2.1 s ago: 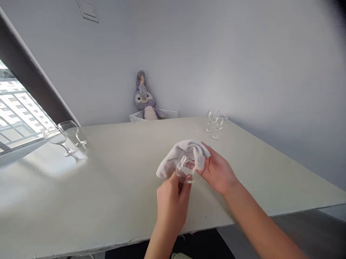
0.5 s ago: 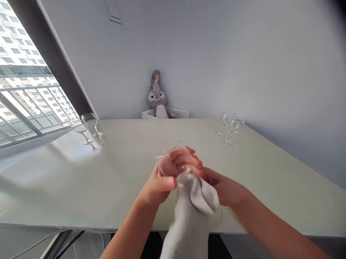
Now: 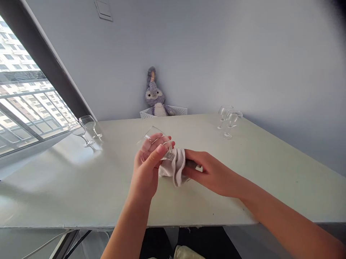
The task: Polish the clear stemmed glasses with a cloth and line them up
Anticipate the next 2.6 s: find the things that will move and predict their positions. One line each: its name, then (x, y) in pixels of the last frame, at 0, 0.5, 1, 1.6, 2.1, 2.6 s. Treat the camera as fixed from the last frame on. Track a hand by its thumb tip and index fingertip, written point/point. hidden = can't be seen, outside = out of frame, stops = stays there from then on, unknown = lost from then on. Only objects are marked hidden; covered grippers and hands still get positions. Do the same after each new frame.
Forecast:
white cloth: (176, 167) (199, 169) (185, 180) (202, 167) (218, 161) (290, 189)
clear stemmed glass: (159, 146) (152, 149) (166, 158) (173, 154) (201, 151) (236, 126)
left hand: (163, 143)/(163, 135) (139, 139)/(153, 134) (157, 148)/(174, 150) (161, 146)/(177, 143) (188, 142)/(191, 136) (258, 125)/(231, 107)
right hand: (183, 167)/(182, 172) (196, 170)/(190, 168) (183, 173)/(181, 178) (199, 160)/(202, 176) (220, 148)/(217, 156) (311, 178)/(298, 183)

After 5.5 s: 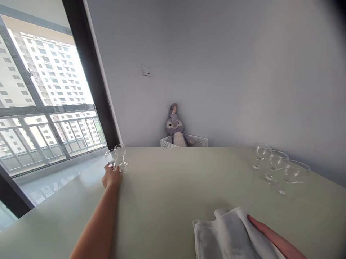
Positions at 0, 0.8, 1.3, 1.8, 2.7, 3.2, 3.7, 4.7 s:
white cloth: hidden (241, 214) (234, 188) (225, 189) (224, 193) (238, 187) (238, 186) (238, 183)
clear stemmed glass: (112, 160) (167, 151) (213, 178) (213, 191) (208, 188) (216, 183) (220, 190) (220, 181)
left hand: (118, 165)/(113, 164) (161, 160)/(161, 156) (193, 180)/(201, 171) (200, 199)/(195, 203) (198, 189)/(202, 191) (202, 187)/(202, 188) (201, 191)/(204, 187) (203, 187)/(198, 189)

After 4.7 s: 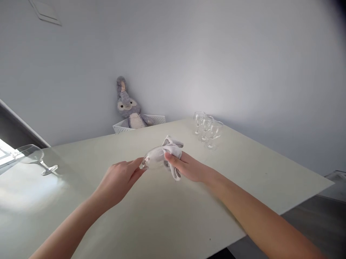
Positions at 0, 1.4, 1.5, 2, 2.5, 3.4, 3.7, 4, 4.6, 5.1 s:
white cloth: (169, 155) (156, 181) (155, 184) (154, 193) hidden hidden (169, 166) (168, 163) (155, 214) (165, 197)
clear stemmed glass: (152, 160) (146, 174) (144, 187) (140, 173) (161, 160) (167, 167) (161, 158) (160, 149) (137, 182) (148, 182)
left hand: (143, 168)/(142, 172) (130, 190)/(134, 187) (131, 193)/(132, 198) (129, 194)/(131, 199) (152, 195)/(160, 204) (152, 186)/(158, 192) (154, 190)/(160, 188) (158, 194)/(165, 185) (152, 190)/(144, 135) (156, 186)/(145, 136)

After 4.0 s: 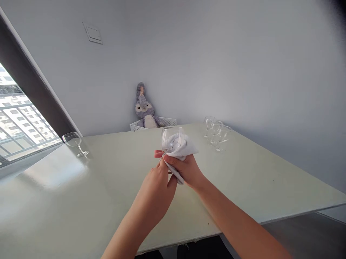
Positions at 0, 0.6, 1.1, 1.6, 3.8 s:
white cloth: (178, 151) (167, 181) (174, 176) (172, 157) hidden
clear stemmed glass: (172, 142) (158, 156) (164, 159) (141, 156) (157, 149)
left hand: (168, 175)/(174, 171) (168, 158)/(163, 127) (170, 159)/(164, 129) (135, 147)/(123, 114) (174, 148)/(137, 125)
right hand: (164, 157)/(160, 155) (151, 188)/(161, 199) (152, 181)/(150, 173) (172, 157)/(158, 156) unknown

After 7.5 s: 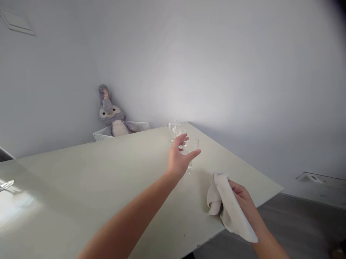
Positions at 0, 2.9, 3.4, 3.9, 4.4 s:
white cloth: (227, 205) (124, 163) (103, 200) (113, 212) (117, 207)
clear stemmed glass: (190, 152) (175, 155) stops
clear stemmed glass: (4, 185) (113, 180) (114, 198) (107, 216) (121, 194)
left hand: (199, 150)/(188, 135) (82, 202)/(93, 191) (84, 218)/(94, 196) (72, 236)/(62, 253) (88, 212)/(101, 203)
right hand: (217, 182)/(217, 196) (121, 156)/(116, 164) (111, 204)/(108, 209) (122, 231)/(132, 237) (129, 202)/(126, 205)

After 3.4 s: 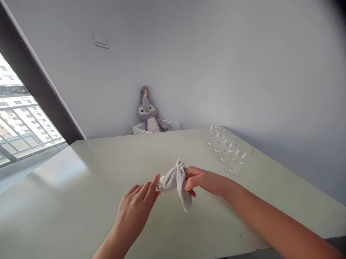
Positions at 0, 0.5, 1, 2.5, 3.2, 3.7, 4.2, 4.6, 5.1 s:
white cloth: (178, 182) (178, 194) (185, 190) (178, 180) (194, 164) (162, 167) (181, 170) (162, 156) (177, 159)
clear stemmed glass: (165, 183) (165, 195) (172, 181) (166, 183) (167, 182) (178, 185) (167, 165) (163, 170) (171, 174)
left hand: (156, 192)/(160, 177) (157, 202)/(151, 212) (161, 188)/(164, 184) (159, 193)/(156, 202) (156, 194)/(159, 191) (167, 194)/(169, 185) (165, 181)/(165, 178) (166, 194)/(169, 191) (171, 190)/(171, 182)
right hand: (185, 186)/(183, 190) (188, 210)/(199, 218) (194, 189)/(193, 191) (186, 197)/(184, 203) (197, 170)/(185, 170) (174, 163)/(171, 174) (183, 178)/(172, 169) (163, 173)/(158, 170) (190, 146)/(186, 152)

